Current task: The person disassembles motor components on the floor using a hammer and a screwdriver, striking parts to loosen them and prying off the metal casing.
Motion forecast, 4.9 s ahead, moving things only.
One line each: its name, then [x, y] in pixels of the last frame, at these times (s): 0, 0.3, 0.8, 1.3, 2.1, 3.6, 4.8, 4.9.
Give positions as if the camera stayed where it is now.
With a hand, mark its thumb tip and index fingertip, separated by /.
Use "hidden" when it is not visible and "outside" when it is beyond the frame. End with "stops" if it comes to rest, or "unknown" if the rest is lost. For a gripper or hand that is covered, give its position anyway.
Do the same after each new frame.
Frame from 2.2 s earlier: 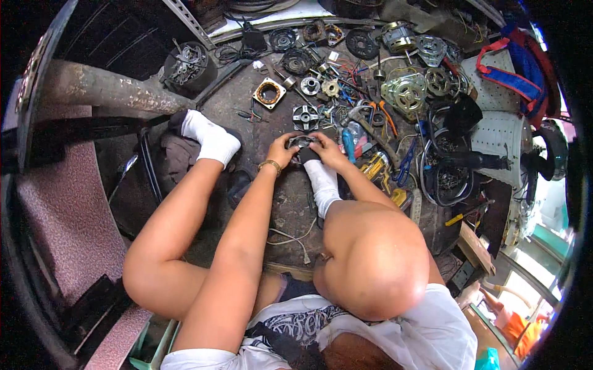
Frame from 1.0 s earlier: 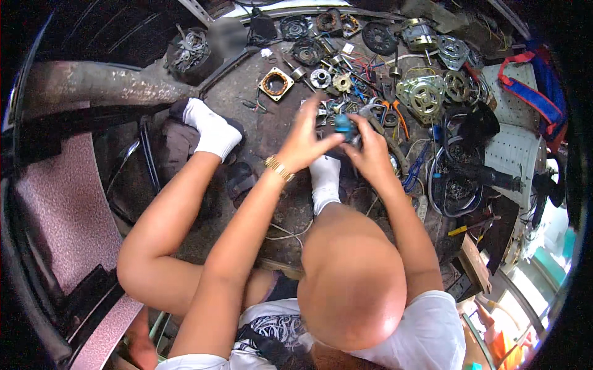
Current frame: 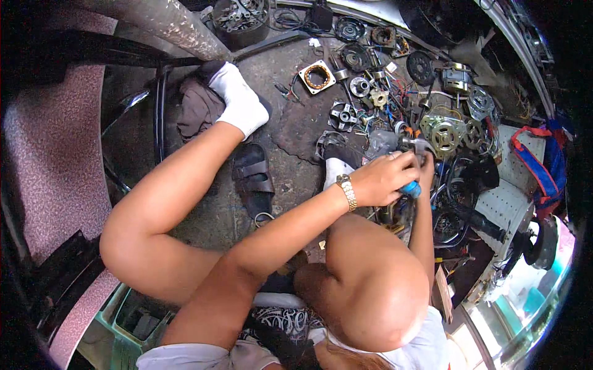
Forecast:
blue-handled screwdriver: [409, 190] [409, 184] [403, 182] [374, 169] [395, 182] [379, 124] [339, 110] [341, 110]
claw hammer: [419, 150] [434, 179] [433, 179] [437, 179] [440, 181] [471, 187] [453, 191] [453, 192]
left hand: [404, 193]/[420, 179] [403, 190]/[414, 174] [400, 189]/[408, 171] [380, 175]/[387, 163] [393, 187]/[399, 174] [387, 140]/[384, 122] [357, 123]/[351, 104] [357, 124]/[351, 104]
right hand: [416, 157]/[422, 154] [429, 178]/[432, 176] [430, 176]/[427, 180] [433, 180]/[430, 180] [434, 180]/[432, 181] [474, 196]/[467, 194] [452, 196]/[449, 191] [451, 196]/[448, 191]

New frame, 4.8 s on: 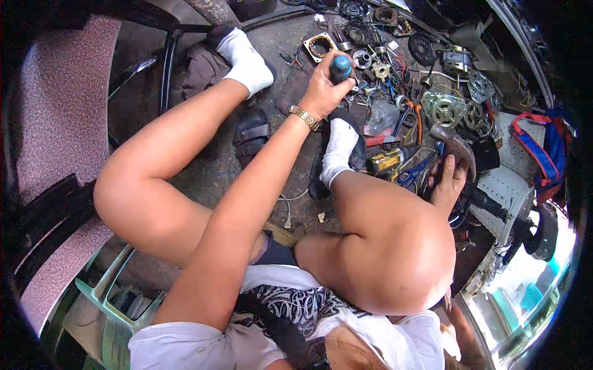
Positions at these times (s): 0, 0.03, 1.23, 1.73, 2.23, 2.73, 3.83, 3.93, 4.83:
blue-handled screwdriver: [339, 70] [341, 71] [333, 59] [331, 59] [355, 77] [386, 128] [386, 121] [384, 119] [360, 83]
claw hammer: [452, 155] [453, 156] [373, 38] [370, 34] [447, 54] [460, 118] [445, 113] [440, 113] [498, 115]
left hand: [356, 82]/[350, 63] [356, 83]/[351, 63] [352, 71]/[346, 57] [352, 69]/[345, 53] [365, 89]/[365, 73] [387, 135]/[391, 120] [392, 132]/[391, 115] [392, 130]/[390, 112] [366, 95]/[368, 79]
right hand: [452, 155]/[448, 152] [451, 154]/[448, 152] [375, 53]/[375, 44] [368, 43]/[377, 42] [442, 60]/[434, 57] [465, 121]/[458, 123] [442, 120]/[439, 117] [436, 120]/[434, 115] [494, 123]/[493, 111]

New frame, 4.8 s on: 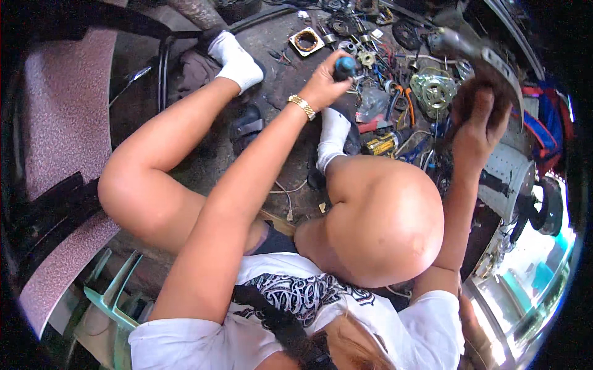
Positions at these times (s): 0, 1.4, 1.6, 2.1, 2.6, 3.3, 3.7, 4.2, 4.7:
blue-handled screwdriver: [344, 69] [337, 70] [354, 57] [404, 106] [397, 104] [397, 104] [399, 104] [397, 106] [395, 109]
claw hammer: [477, 79] [406, 70] [446, 78] [439, 116] [432, 119] stops
left hand: [351, 80]/[351, 65] [352, 83]/[349, 63] [366, 75]/[365, 54] [395, 114]/[405, 99] [395, 110]/[398, 96] [396, 110]/[398, 97] [397, 110]/[399, 97] [396, 111]/[398, 99] [393, 116]/[397, 103]
right hand: [473, 86]/[472, 76] [405, 73]/[403, 72] [446, 79]/[436, 87] [442, 117]/[435, 122] [435, 118]/[428, 124] [431, 114]/[425, 120] [431, 115]/[425, 122] stops

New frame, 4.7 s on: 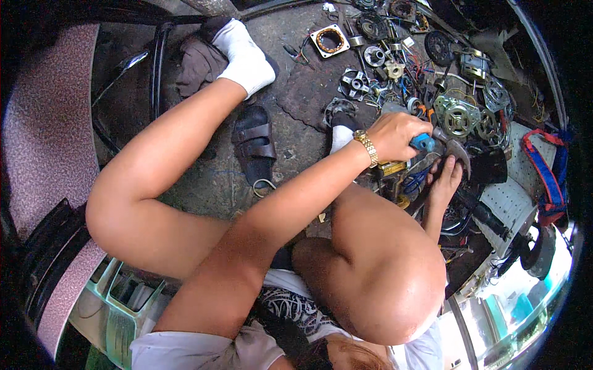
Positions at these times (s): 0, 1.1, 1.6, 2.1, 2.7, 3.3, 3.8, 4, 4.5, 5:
blue-handled screwdriver: [421, 142] [415, 134] [412, 144] [410, 143] [409, 148] [403, 150] [405, 132] [403, 115] [434, 133] [405, 117]
claw hammer: [450, 153] [481, 170] [478, 183] [473, 178] [463, 178] [446, 172] [427, 119] [428, 99] [468, 124] [438, 106]
left hand: [416, 149]/[424, 136] [417, 145]/[419, 133] [412, 150]/[416, 138] [410, 146]/[413, 136] [407, 154]/[413, 141] [403, 151]/[409, 140] [389, 135]/[395, 108] [350, 98]/[353, 83] [337, 107]/[340, 96] [331, 105]/[332, 88]
right hand: [451, 156]/[444, 159] [481, 177]/[477, 168] [481, 194]/[473, 184] [476, 188]/[468, 181] [461, 184]/[460, 174] [445, 178]/[450, 170] [395, 130]/[420, 121] [398, 113]/[419, 104] [434, 124]/[453, 124] [402, 107]/[424, 104]

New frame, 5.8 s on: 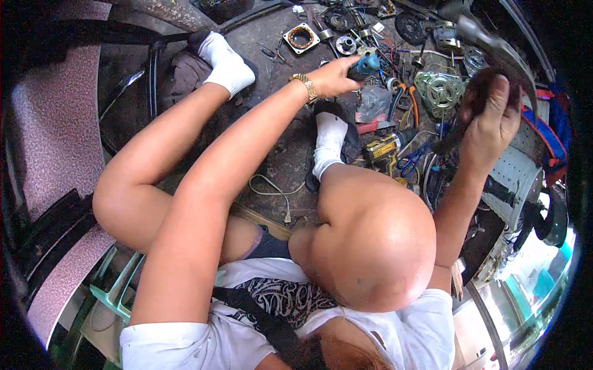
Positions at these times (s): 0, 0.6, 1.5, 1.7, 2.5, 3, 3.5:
blue-handled screwdriver: [363, 68] [359, 70] [362, 76] [364, 80] [412, 93] [374, 87] [365, 87]
claw hammer: [489, 79] [443, 74] [461, 77] [400, 62] [445, 78] [402, 64] [393, 66]
left hand: [365, 88]/[374, 72] [362, 87]/[370, 73] [360, 96]/[369, 80] [362, 94]/[372, 74] [310, 98]/[304, 88] [307, 104]/[301, 98] [334, 94]/[340, 66]
right hand: [477, 72]/[466, 71] [433, 75]/[429, 77] [423, 76]/[423, 69] [378, 74]/[388, 65] [408, 84]/[424, 83] [368, 82]/[385, 74] [360, 77]/[382, 74]

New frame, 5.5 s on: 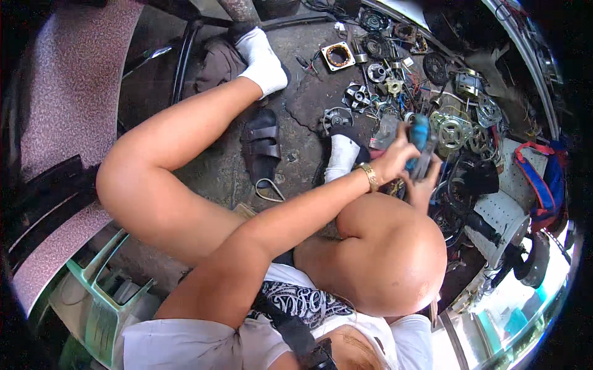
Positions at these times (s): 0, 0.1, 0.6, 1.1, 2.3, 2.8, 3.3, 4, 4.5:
blue-handled screwdriver: [417, 142] [413, 150] [411, 145] [405, 145] stops
claw hammer: [424, 162] [419, 167] [423, 153] [418, 182] stops
round metal motor end casing: [337, 121] [337, 121] [336, 113] [357, 131] [353, 131] [352, 135] [349, 119] [343, 123] [343, 127]
left hand: [415, 156]/[417, 141] [405, 153]/[408, 147] [325, 113]/[322, 100] [352, 136]/[346, 118] [351, 134]/[350, 121] [350, 138]/[352, 129] [343, 120]/[340, 108] [344, 113]/[346, 107] [344, 114]/[343, 110]
right hand: [399, 169]/[428, 152] [390, 165]/[409, 151] [412, 155]/[431, 151] [378, 124]/[363, 113] [372, 111]/[354, 115] [365, 111]/[351, 119] [364, 110]/[357, 109] [355, 121]/[357, 118] [356, 128]/[354, 126]

